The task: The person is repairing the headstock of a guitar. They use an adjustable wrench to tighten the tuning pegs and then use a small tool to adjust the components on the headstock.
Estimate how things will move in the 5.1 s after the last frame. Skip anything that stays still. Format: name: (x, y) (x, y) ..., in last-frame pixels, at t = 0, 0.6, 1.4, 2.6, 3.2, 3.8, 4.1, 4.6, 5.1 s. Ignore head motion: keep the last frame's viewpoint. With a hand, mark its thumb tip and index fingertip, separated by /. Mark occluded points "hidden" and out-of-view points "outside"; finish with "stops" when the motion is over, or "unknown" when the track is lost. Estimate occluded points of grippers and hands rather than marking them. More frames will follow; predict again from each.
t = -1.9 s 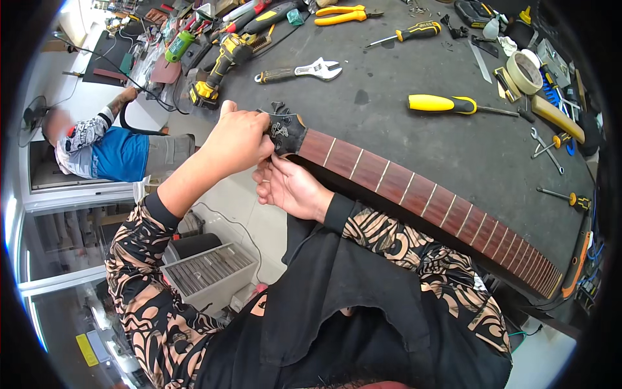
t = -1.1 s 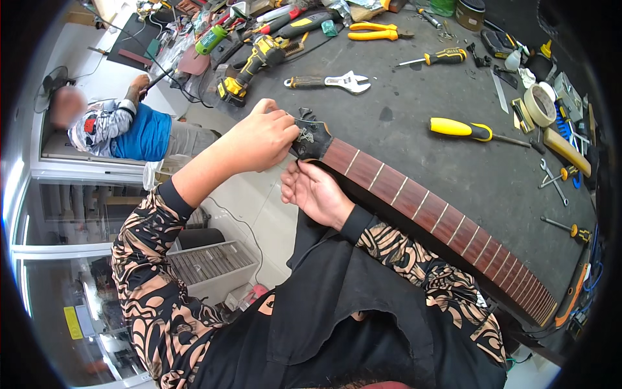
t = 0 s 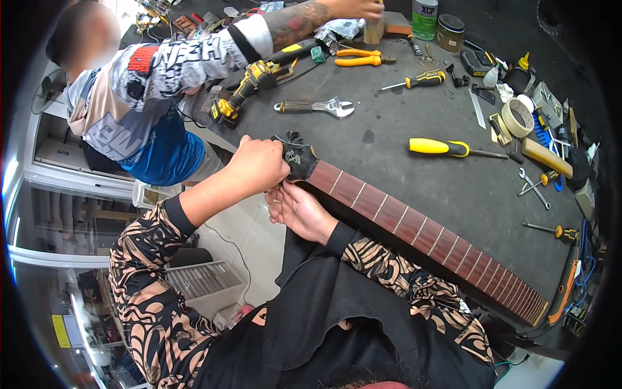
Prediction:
guitar neck with black headstock: (408, 224) (408, 224) (401, 216) (410, 217) (365, 220) (356, 201) (350, 203) (356, 206) (361, 204)
left hand: (276, 167)/(268, 163) (271, 168)/(273, 159) (278, 164)/(268, 165) (269, 141)/(260, 154) (307, 170)/(308, 165) (310, 173)/(298, 170) (290, 169)/(302, 166) (287, 166)/(300, 169) (285, 164)/(300, 167)
right hand: (284, 182)/(270, 191) (294, 179)/(282, 191) (288, 182)/(271, 190) (289, 185)/(273, 194) (294, 154)/(308, 146) (289, 148)/(309, 143) (290, 149)/(305, 144) stops

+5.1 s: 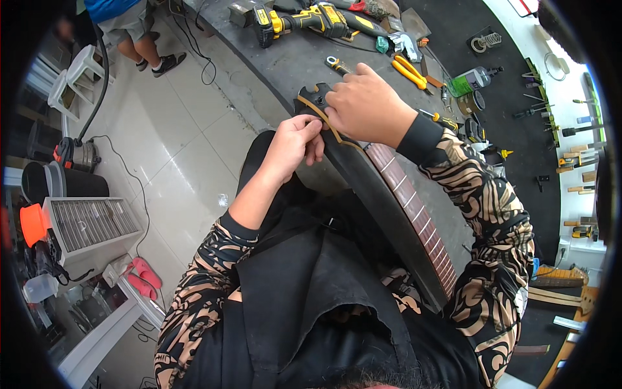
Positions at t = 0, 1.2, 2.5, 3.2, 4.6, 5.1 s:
guitar neck with black headstock: (400, 193) (396, 192) (402, 190) (402, 190) (435, 227) (371, 144)
black tuning peg: (322, 125) (318, 126) hidden (306, 121) (459, 114) hidden
left hand: (319, 119)/(326, 129) (313, 123)/(323, 129) (320, 121)/(308, 140) (314, 124)/(308, 119) (453, 110)/(448, 103) (295, 68)/(290, 72)
right hand: (337, 113)/(346, 111) (328, 119)/(335, 109) (441, 98)/(445, 98) (461, 134)/(463, 135) (380, 183)/(403, 152) (365, 159)/(384, 123)

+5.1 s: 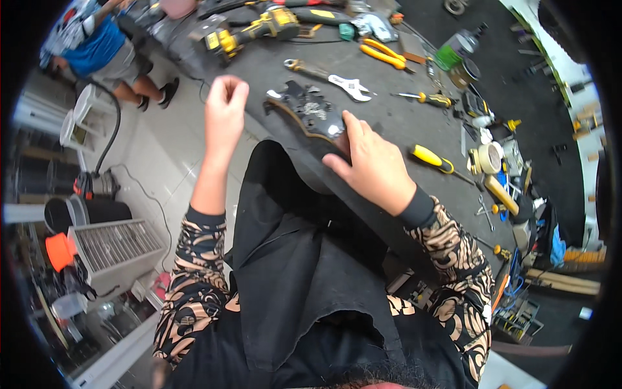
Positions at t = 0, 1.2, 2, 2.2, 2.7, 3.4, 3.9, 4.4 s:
adjustable wrench: (329, 78) (329, 78) (329, 78) (329, 78) (318, 78) (232, 244) (214, 132) (240, 103)
guitar neck with black headstock: (340, 141) (345, 185) (351, 180) (371, 182) stops
left hand: (251, 82)/(249, 86) (260, 125)/(269, 131) (261, 124)/(273, 136) (267, 120)/(278, 136) (258, 124)/(267, 143) (239, 213)/(251, 208) (221, 147)/(218, 141) (249, 97)/(261, 91)
right hand: (339, 158)/(353, 116) (273, 123)/(286, 110) (268, 111)/(276, 102) (325, 72)/(335, 61) (348, 77)/(351, 69) (300, 205)/(296, 198) (295, 227)/(298, 227) (254, 172)/(253, 169)

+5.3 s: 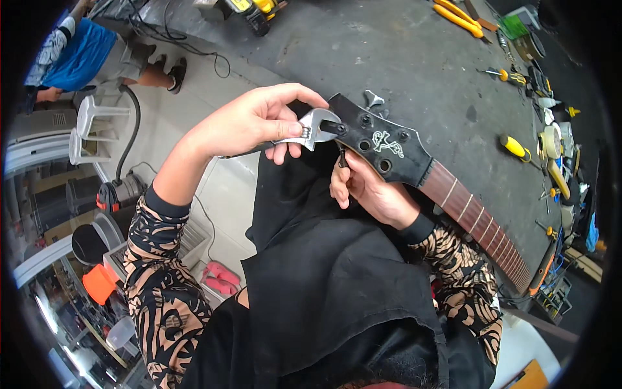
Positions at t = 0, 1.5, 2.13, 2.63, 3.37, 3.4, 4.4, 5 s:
adjustable wrench: (296, 136) (312, 124) (307, 139) (297, 173) (309, 120) (309, 121) (319, 115) (323, 115)
left hand: (307, 126)/(323, 107) (310, 121)/(334, 109) (309, 128)/(317, 117) (305, 152)/(302, 136) (317, 115)/(332, 105) (317, 115)/(332, 106) (317, 110)/(343, 102) (325, 108)/(349, 103)
right hand: (351, 147)/(348, 180) (369, 152)/(357, 177) (338, 155)/(320, 175) (316, 153)/(298, 157) (370, 150)/(365, 172) stops

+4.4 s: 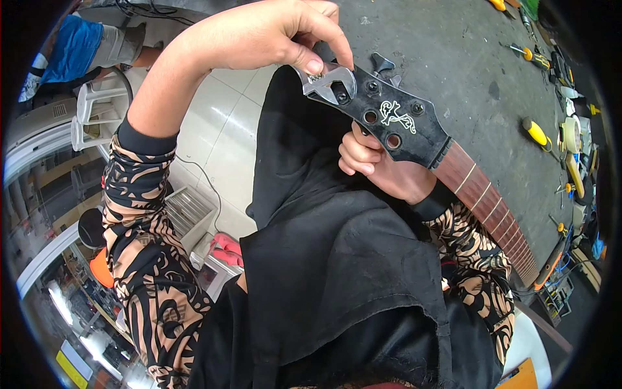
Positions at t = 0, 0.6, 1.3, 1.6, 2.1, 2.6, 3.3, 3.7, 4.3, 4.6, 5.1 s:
adjustable wrench: (321, 80) (327, 79) (311, 97) (307, 101) (324, 159) (298, 134) (309, 99) (312, 109) (314, 143) (299, 96) (308, 98)
left hand: (320, 74)/(351, 66) (329, 73)/(358, 68) (315, 87)/(317, 77) (310, 89)/(312, 82) (322, 130)/(316, 121) (288, 128)/(299, 106) (308, 99)/(329, 72) (312, 110)/(320, 79) (310, 140)/(305, 106) (295, 94)/(312, 69) (310, 98)/(317, 71)
right hand: (376, 121)/(383, 147) (379, 121)/(380, 146) (380, 117)/(356, 142) (359, 114)/(339, 139) (320, 113)/(307, 109) (360, 118)/(352, 144) (378, 119)/(374, 142) (363, 118)/(354, 147) (342, 125)/(322, 133) (384, 118)/(366, 134) (385, 114)/(372, 141)

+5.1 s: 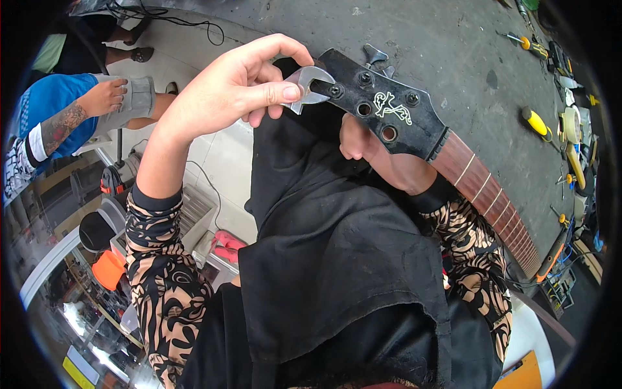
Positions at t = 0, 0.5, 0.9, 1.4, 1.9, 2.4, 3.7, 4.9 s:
adjustable wrench: (299, 91) (307, 95) (300, 106) (308, 159) (288, 90) (289, 99) (317, 162) (299, 114)
left hand: (301, 92)/(308, 64) (307, 93)/(312, 70) (299, 95)/(311, 73) (309, 138)/(297, 108) (290, 82)/(305, 61) (291, 91)/(304, 67) (322, 130)/(307, 106) (309, 103)/(311, 79)
right hand: (379, 106)/(367, 133) (382, 109)/(367, 134) (366, 117)/(341, 128) (317, 123)/(300, 121) (376, 106)/(371, 135) (376, 107)/(370, 135) (316, 128)/(304, 127) (358, 118)/(343, 136)

